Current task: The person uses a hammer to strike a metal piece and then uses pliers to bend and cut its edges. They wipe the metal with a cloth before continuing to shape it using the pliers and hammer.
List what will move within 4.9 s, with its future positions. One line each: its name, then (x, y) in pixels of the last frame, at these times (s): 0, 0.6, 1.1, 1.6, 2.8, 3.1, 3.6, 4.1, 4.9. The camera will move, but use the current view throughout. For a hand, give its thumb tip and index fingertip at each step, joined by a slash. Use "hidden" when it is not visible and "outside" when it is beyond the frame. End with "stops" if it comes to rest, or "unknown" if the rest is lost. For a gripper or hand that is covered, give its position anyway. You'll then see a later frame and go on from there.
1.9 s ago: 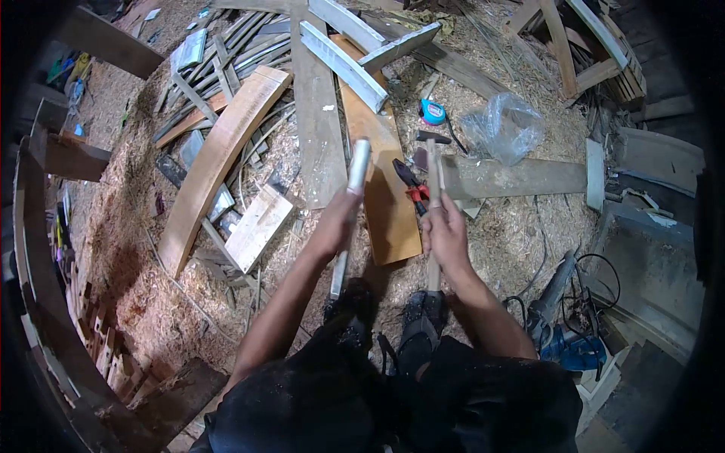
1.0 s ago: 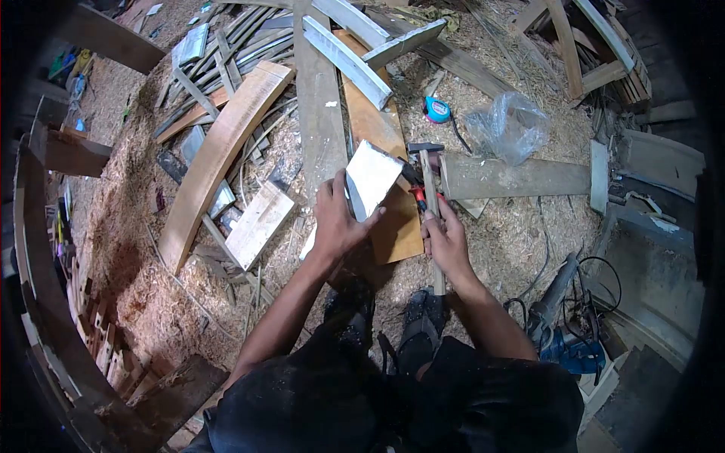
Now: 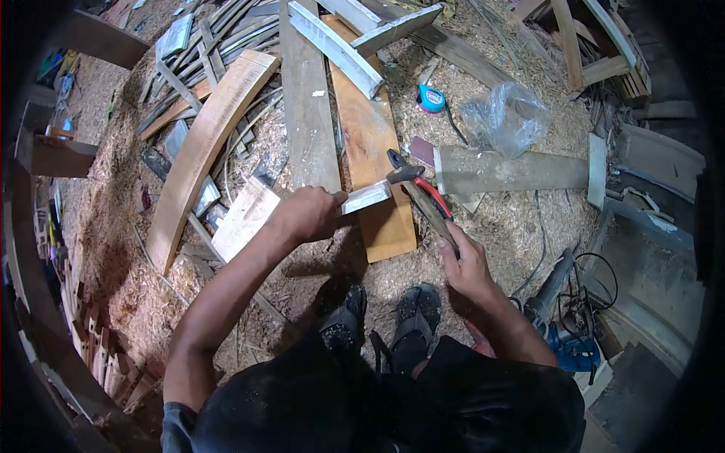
short white painted board: (338, 206) (336, 207) (336, 208) (337, 207) (305, 114) (316, 104) stops
wooden-handled hammer: (428, 210) (440, 203) (450, 208) (445, 206) (372, 191) (400, 198) (409, 208) (404, 213) (386, 204)
left hand: (339, 219)/(336, 204) (334, 211)/(337, 204) (330, 216)/(342, 202) (330, 216)/(338, 203) (322, 109)/(305, 94) (335, 105)/(314, 74) (333, 105)/(322, 79) (333, 105)/(326, 79) (332, 99)/(310, 79)
right hand: (442, 243)/(446, 222) (449, 229)/(450, 207) (459, 231)/(458, 210) (452, 232)/(451, 212) (384, 232)/(388, 202) (406, 243)/(410, 216) (406, 249)/(409, 224) (402, 254)/(408, 229) (396, 244)/(402, 222)

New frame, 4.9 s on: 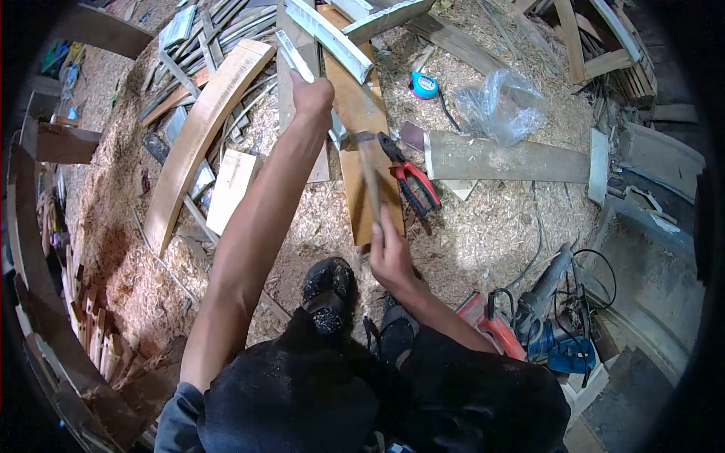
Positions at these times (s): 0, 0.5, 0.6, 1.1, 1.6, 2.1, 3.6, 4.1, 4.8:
short white painted board: (312, 86) (312, 84) (312, 84) (307, 93) (301, 105) (301, 102) (295, 102) (304, 150) (350, 189)
wooden-handled hammer: (372, 187) (403, 183) (375, 184) (402, 182) (402, 190) (396, 193) (409, 131) (417, 138) (417, 138)
red and black pliers: (407, 173) (407, 173) (407, 173) (407, 173) (407, 173) (407, 173) (407, 173) (419, 169) (438, 151)
left hand: (323, 84)/(303, 66) (320, 85)/(312, 65) (324, 83)/(306, 65) (319, 94)/(311, 77) (310, 87)/(300, 77) (314, 88)/(299, 73) (340, 133)/(325, 124) (353, 136)/(346, 130) (364, 101)/(348, 121)
right hand: (381, 227)/(388, 206) (390, 230)/(402, 206) (377, 224)/(386, 201) (393, 220)/(391, 204) (403, 222)/(407, 195) (410, 215)/(410, 187) (409, 155)/(415, 139) (408, 177)/(411, 177) (434, 170)/(430, 163)

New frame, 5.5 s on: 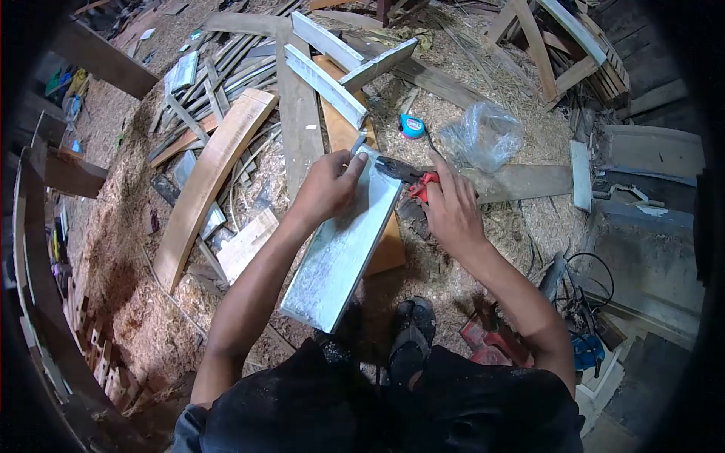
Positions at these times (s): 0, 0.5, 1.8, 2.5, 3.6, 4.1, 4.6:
short white painted board: (343, 240) (362, 234) (352, 207) (342, 221) (351, 202) stops
red and black pliers: (417, 180) (415, 181) (452, 155) (451, 162) stops
left hand: (364, 154)/(352, 178) (359, 170)/(356, 182) (338, 155)/(337, 161) (332, 178)/(341, 186) (352, 179)/(346, 181) (341, 167)/(337, 159) (351, 171)/(336, 175)
right hand: (430, 195)/(435, 188) (422, 199)/(433, 185) (455, 170)/(459, 153) (360, 145)/(360, 155) (373, 141)/(372, 138) (416, 148)/(413, 140) (414, 189)/(413, 183)

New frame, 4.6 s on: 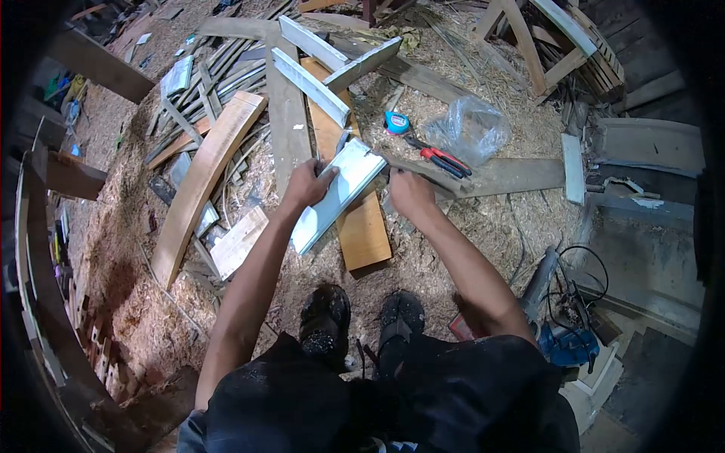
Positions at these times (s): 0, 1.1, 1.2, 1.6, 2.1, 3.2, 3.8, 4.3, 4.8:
short white painted board: (338, 195) (344, 193) (348, 196) (352, 200) (356, 201) (357, 197) (351, 194) stops
maroon sandpaper with blue printed back: (389, 173) (348, 176) (358, 160) (355, 159) (358, 152) (340, 190) (334, 186) (334, 171) (332, 172)
left hand: (336, 167)/(322, 172) (327, 215)/(314, 196) (328, 218)/(315, 195) (348, 227)/(325, 220) (356, 239)/(343, 232) (352, 237)/(340, 228) (332, 233)/(326, 228) (334, 229)/(328, 222) (327, 228)/(322, 223)
right hand: (397, 183)/(397, 179) (351, 167)/(352, 154) (355, 179)/(355, 158) (348, 195)/(351, 167) (345, 173)/(356, 143) (330, 211)/(343, 173) (345, 202)/(339, 186) (334, 194)/(342, 154) (329, 195)/(337, 179)

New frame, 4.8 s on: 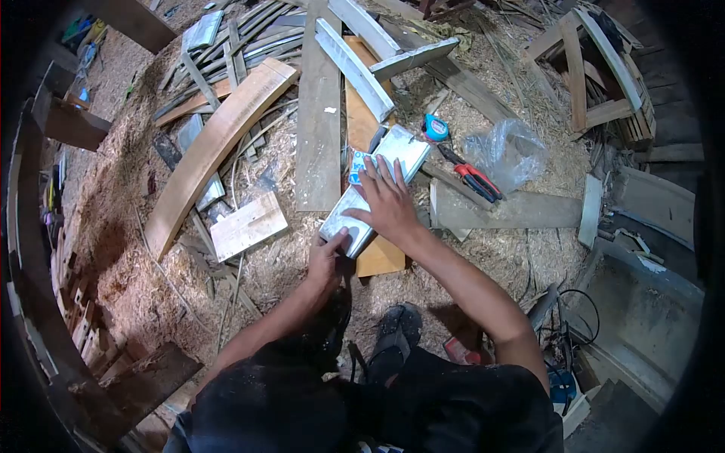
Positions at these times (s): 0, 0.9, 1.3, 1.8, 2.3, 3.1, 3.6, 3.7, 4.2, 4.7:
short white painted board: (375, 190) (387, 162) (387, 162) (390, 161) (387, 162) (390, 161) (390, 162) (391, 163) (385, 164) (392, 163)
maroon sandpaper with blue printed back: (361, 170) (361, 161) (384, 149) (394, 136) (425, 128) (366, 157) (405, 136) (372, 148) (431, 129) (358, 159)
left hand: (344, 229)/(339, 221) (353, 199)/(329, 153) (355, 202)/(330, 154) (355, 202)/(340, 153) (351, 205)/(338, 153) (350, 205)/(338, 154) stops
right hand: (355, 196)/(366, 180) (354, 179)/(350, 161) (379, 168)/(373, 151) (387, 157)/(385, 138) (417, 145)/(414, 127) (367, 174)/(365, 159) (394, 148)/(393, 142) (374, 161)/(375, 154) (421, 147)/(426, 129) (363, 184)/(360, 159)

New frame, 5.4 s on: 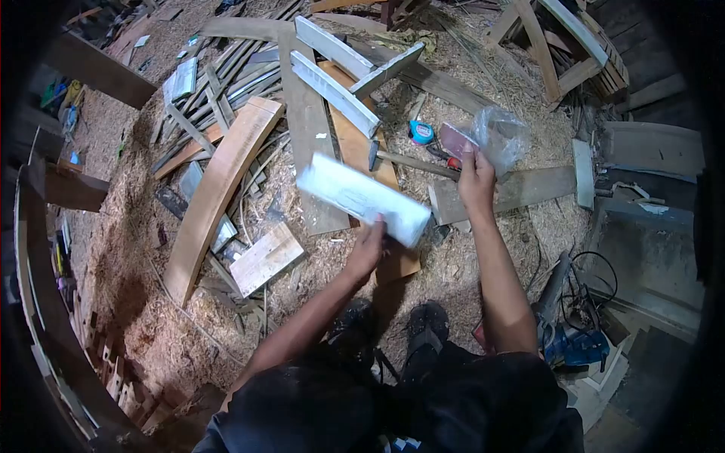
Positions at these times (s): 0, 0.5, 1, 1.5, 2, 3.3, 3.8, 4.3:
short white painted board: (364, 199) (377, 196) (370, 197) (376, 197) stops
maroon sandpaper with blue printed back: (457, 142) (443, 168) (361, 212) (409, 182) (380, 211) (407, 171) (363, 199) (402, 160)
left hand: (386, 219)/(393, 231) (349, 224)/(348, 167) (350, 236)/(334, 190) (343, 247)/(337, 185) (346, 244)/(338, 183) stops
right hand: (466, 147)/(459, 150) (451, 172)/(445, 166) (360, 239)/(351, 220) (400, 205)/(395, 190) (383, 226)/(378, 206) (399, 188)/(396, 179) (367, 222)/(362, 205) (402, 180)/(404, 162)

